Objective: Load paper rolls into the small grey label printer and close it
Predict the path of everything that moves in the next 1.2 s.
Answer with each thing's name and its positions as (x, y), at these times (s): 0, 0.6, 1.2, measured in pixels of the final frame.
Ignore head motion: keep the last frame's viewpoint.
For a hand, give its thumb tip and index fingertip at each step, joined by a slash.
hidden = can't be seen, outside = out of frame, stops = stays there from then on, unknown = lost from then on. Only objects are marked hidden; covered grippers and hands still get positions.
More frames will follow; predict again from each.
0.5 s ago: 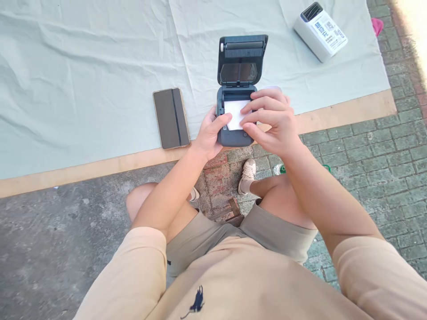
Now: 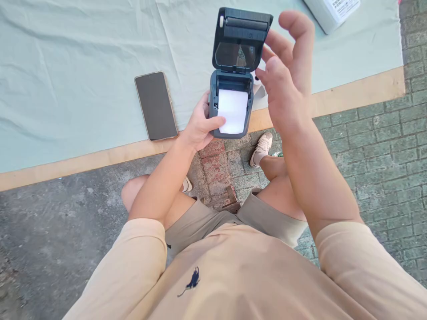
small grey label printer: (232, 96) (229, 109) (221, 102)
white paper roll: (232, 111) (228, 130) (220, 123)
left hand: (228, 119)/(222, 97) (221, 116)/(221, 99) (202, 94)/(213, 96)

